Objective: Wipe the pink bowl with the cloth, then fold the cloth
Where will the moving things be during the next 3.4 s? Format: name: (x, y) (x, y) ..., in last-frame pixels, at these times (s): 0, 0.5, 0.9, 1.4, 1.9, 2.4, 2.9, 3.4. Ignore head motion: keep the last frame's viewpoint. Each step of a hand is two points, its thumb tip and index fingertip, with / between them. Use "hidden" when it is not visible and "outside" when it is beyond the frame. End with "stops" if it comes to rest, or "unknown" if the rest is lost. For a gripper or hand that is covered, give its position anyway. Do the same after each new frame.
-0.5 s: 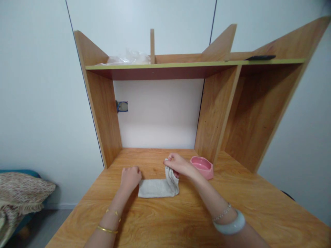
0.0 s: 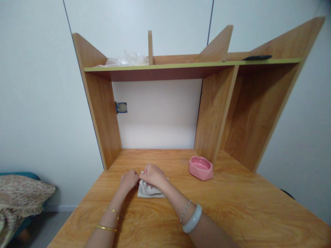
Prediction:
light grey cloth: (149, 190) (154, 188) (155, 187) (181, 189) (208, 188) stops
left hand: (137, 176)/(138, 181) (135, 168)/(137, 174) (143, 172)/(144, 179) (144, 171)/(145, 178) (144, 172)/(146, 179) (146, 173)/(147, 180) (147, 174)/(148, 181) (161, 186)/(158, 172)
right hand: (142, 177)/(145, 183) (159, 169)/(158, 171) (165, 183)/(174, 189) (194, 186)/(201, 189) (219, 184)/(224, 187) (219, 182)/(221, 184) (209, 167)/(209, 167) (167, 192)/(167, 176)

